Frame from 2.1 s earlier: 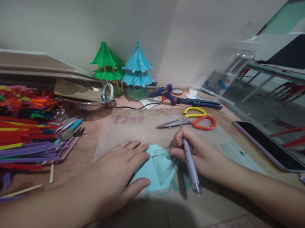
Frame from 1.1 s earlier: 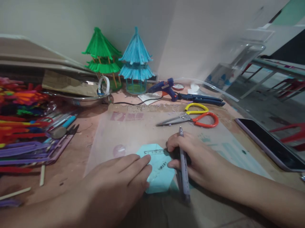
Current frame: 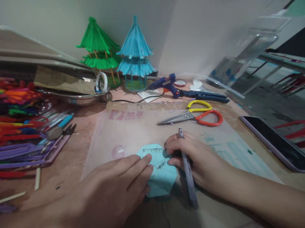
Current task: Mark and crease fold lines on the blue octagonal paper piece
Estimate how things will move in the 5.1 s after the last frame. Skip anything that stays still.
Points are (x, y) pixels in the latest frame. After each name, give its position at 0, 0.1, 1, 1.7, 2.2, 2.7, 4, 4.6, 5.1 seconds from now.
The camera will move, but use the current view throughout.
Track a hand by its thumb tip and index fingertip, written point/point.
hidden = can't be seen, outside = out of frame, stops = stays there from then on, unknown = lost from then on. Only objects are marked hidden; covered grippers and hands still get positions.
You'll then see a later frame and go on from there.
purple pen: (187, 168) (187, 168) (187, 168) (188, 170) (257, 149) (187, 139) (194, 140) (193, 135) (252, 122)
left hand: (141, 190)/(153, 177) (145, 192)/(155, 170) (140, 188)/(148, 182) (141, 173)/(150, 173) (130, 179)/(147, 171) (130, 183)/(150, 174) unknown
right hand: (168, 157)/(169, 159) (168, 157)/(169, 159) (168, 156)/(168, 159) (170, 159)/(167, 159) (195, 158)/(179, 164) (147, 144)/(157, 146) (155, 141)/(166, 145) (157, 141)/(170, 143) (182, 117)/(177, 123)

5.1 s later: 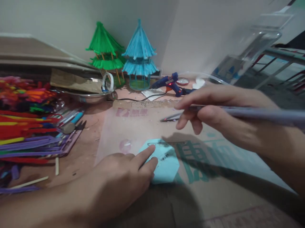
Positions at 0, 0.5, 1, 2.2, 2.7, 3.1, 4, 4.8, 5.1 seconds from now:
light blue octagonal paper: (158, 161) (158, 161) (157, 160) (156, 165) (156, 165) (156, 165) (160, 166) (159, 166) (156, 169)
clear plastic triangle ruler: (159, 152) (158, 154) (157, 153) (152, 158) (151, 160) (153, 162) (168, 156) (156, 154) (154, 155)
purple pen: (241, 112) (188, 158) (187, 160) (187, 167) (188, 167) (190, 169) (190, 154) (192, 168) (191, 168)
left hand: (137, 169)/(150, 163) (149, 172)/(151, 149) (147, 165)/(151, 141) (151, 181)/(141, 152) (145, 175)/(138, 150) (152, 179)/(140, 154) (143, 175)/(151, 167) (144, 174)/(153, 167) (145, 180)/(156, 173)
right hand: (182, 110)/(178, 117) (170, 159)/(175, 154) (168, 157)/(171, 153) (166, 160)/(168, 157) (166, 162)/(167, 157) (170, 161)/(172, 163) (178, 142)/(181, 141) (173, 153)/(172, 159) (172, 153)/(170, 160)

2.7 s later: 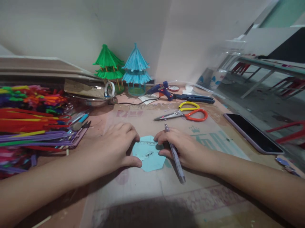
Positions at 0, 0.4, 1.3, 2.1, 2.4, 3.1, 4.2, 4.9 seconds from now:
clear plastic triangle ruler: (145, 150) (146, 150) (159, 146) (150, 145) (148, 144) (149, 147) stops
purple pen: (174, 154) (175, 154) (176, 143) (178, 154) (176, 154) (179, 155) stops
left hand: (140, 163)/(135, 144) (146, 165)/(137, 145) (138, 159)/(146, 155) (139, 160)/(147, 155) (139, 159)/(149, 157) (147, 162)/(147, 152) (144, 158)/(144, 149) (138, 157)/(145, 149)
right hand: (158, 151)/(158, 147) (161, 150)/(161, 150) (167, 135)/(169, 134) (163, 144)/(162, 149) (162, 145)/(161, 149) (165, 144)/(160, 149) (168, 143)/(165, 148) (169, 142)/(163, 148)

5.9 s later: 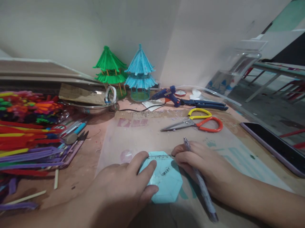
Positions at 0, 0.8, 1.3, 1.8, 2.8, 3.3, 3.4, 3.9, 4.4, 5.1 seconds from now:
clear plastic triangle ruler: (159, 167) (160, 166) (160, 166) (160, 166) (161, 169) (160, 168) (160, 168) (160, 168) (160, 167) (164, 171)
purple pen: (199, 179) (200, 179) (199, 178) (197, 169) (192, 150) (194, 151) (196, 152) (201, 145) (206, 147) (281, 197)
left hand: (144, 181)/(149, 169) (144, 181)/(149, 168) (149, 182)/(151, 173) (145, 179)/(150, 172) (139, 193)/(154, 186) (141, 189)/(157, 182) (141, 189)/(158, 182) (138, 193)/(156, 187) (139, 195)/(157, 189) (155, 206)/(159, 160)

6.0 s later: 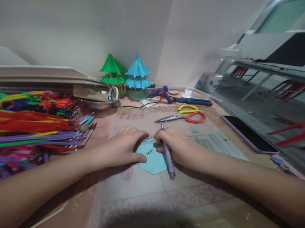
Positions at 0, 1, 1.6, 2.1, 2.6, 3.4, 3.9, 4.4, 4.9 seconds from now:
light blue octagonal paper: (152, 156) (151, 158) (152, 156) (150, 149) stops
clear plastic triangle ruler: (147, 148) (144, 149) (166, 124) (155, 138) (152, 143) stops
purple pen: (168, 152) (167, 155) (186, 131) (175, 142) (170, 146) (176, 149) stops
left hand: (143, 158)/(147, 139) (138, 162)/(145, 144) (150, 192)/(160, 166) (137, 145)/(139, 149) (148, 154)/(147, 149) (146, 155)/(149, 148) (144, 155)/(149, 149) (144, 155)/(148, 150) (144, 156)/(148, 151)
right hand: (159, 147)/(157, 146) (157, 148)/(155, 150) (169, 121)/(178, 121) (164, 135)/(168, 133) (164, 142)/(165, 140) (168, 142)/(167, 145) stops

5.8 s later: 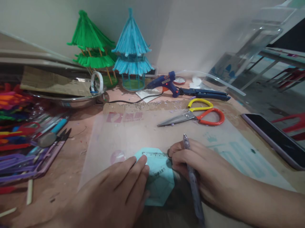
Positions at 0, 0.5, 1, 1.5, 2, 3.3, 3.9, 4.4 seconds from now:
purple pen: (193, 179) (193, 179) (193, 180) (193, 180) (194, 180) (193, 180) (193, 180) (250, 190)
left hand: (141, 195)/(149, 181) (145, 198)/(148, 175) (148, 198)/(148, 179) (142, 201)/(148, 183) (149, 195)/(149, 178) (143, 198)/(147, 182) (138, 198)/(146, 185) (135, 194)/(146, 177)
right hand: (176, 166)/(175, 172) (177, 166)/(175, 173) (177, 167)/(175, 174) (177, 166)/(174, 173) (177, 167)/(174, 173) (177, 167)/(173, 173) (177, 165)/(173, 173) (203, 179)/(196, 169)

